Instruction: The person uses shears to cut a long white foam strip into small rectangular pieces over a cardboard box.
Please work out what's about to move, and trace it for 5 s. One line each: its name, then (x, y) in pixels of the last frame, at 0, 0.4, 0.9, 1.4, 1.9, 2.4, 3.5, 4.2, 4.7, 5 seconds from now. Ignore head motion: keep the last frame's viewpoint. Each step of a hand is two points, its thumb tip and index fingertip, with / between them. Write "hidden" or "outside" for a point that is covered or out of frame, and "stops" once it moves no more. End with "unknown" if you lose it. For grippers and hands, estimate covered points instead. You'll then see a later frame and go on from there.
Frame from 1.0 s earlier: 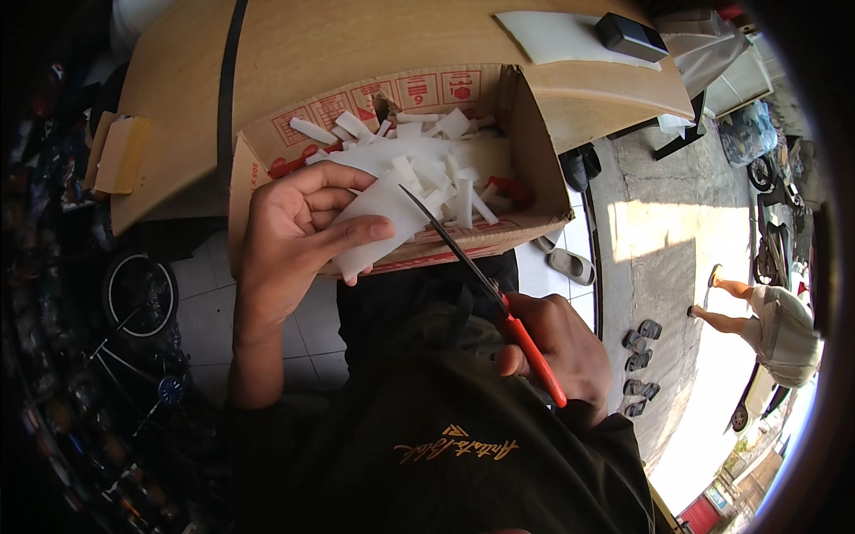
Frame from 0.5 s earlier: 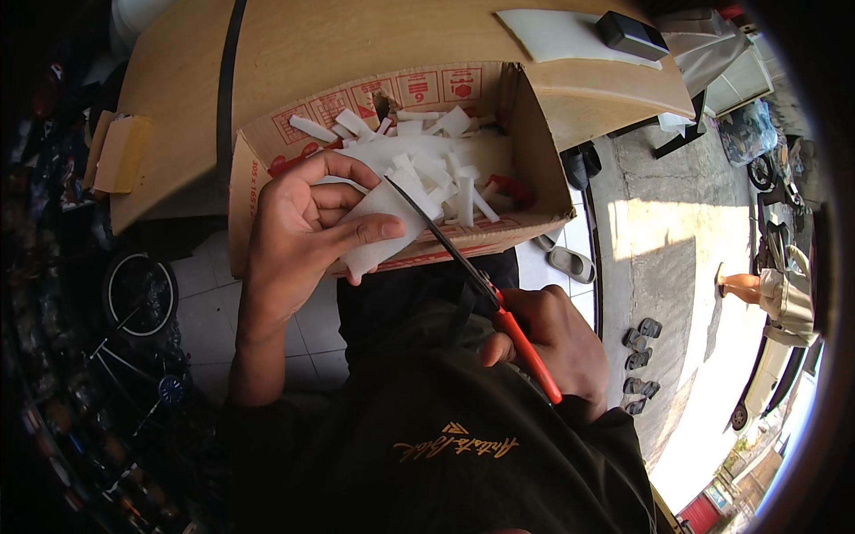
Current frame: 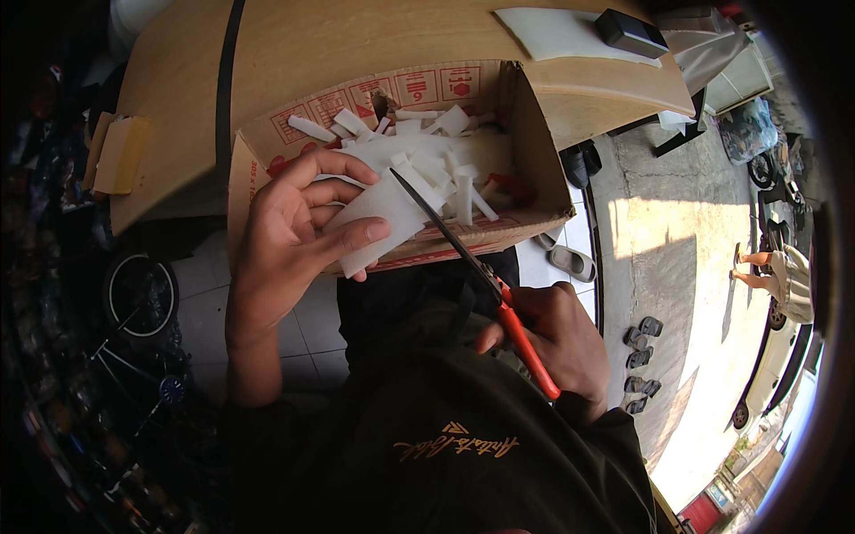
white foam strip: (377, 222) (375, 216) (385, 219) (383, 211) (381, 205) (396, 205) (384, 197) (394, 213) (390, 201) (387, 198)
left hand: (388, 227)/(367, 180) (388, 217)/(365, 173) (400, 216)/(377, 170) (384, 223)/(366, 179) (377, 218)/(357, 169) (400, 221)/(375, 175) (378, 199)/(378, 184) (388, 209)/(383, 202) (379, 204)/(380, 194) (376, 200)/(376, 192)
right hand: (486, 338)/(502, 332) (485, 367)/(509, 329) (465, 356)/(499, 330) (478, 339)/(506, 334) (493, 360)/(509, 323) (461, 357)/(492, 328) (476, 374)/(499, 325) (464, 338)/(488, 334) (478, 380)/(501, 324) (474, 388)/(501, 329)

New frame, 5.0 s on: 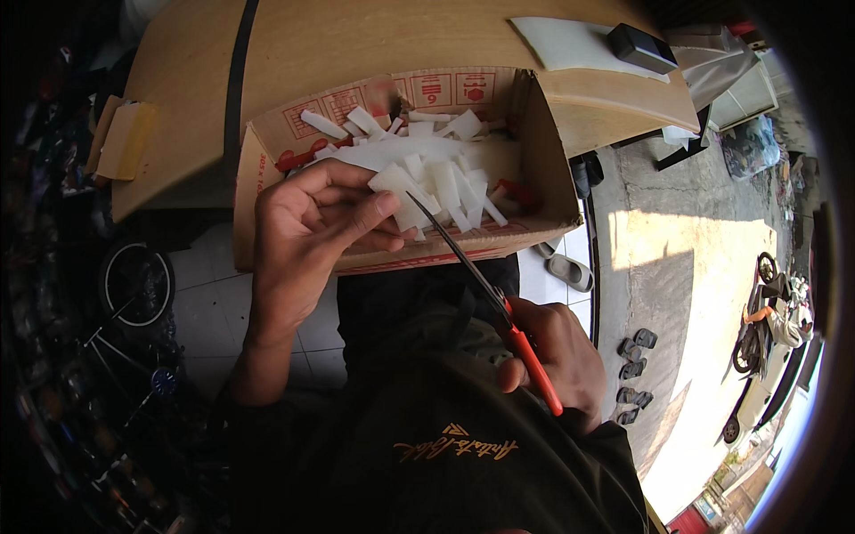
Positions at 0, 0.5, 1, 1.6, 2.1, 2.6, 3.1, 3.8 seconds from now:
red-handled shears: (502, 307) (487, 299) (494, 297) (490, 298) (492, 302) (484, 299) (485, 302) (499, 292)
white foam strip: (401, 198) (411, 211) (410, 208) (406, 205) (396, 193) (406, 204) (401, 205) (385, 200)
left hand: (390, 199)/(389, 190) (399, 209)/(394, 205) (397, 204)/(391, 199) (405, 213)/(395, 193) (393, 196)/(384, 177) (404, 208)/(393, 192) (402, 209)/(388, 200) (386, 203)/(373, 188)
right hand: (480, 391)/(504, 333) (459, 365)/(494, 331) (468, 340)/(495, 330) (464, 345)/(493, 337) (472, 382)/(497, 334) (460, 378)/(487, 331) (465, 345)/(490, 336) (484, 335)/(495, 335)

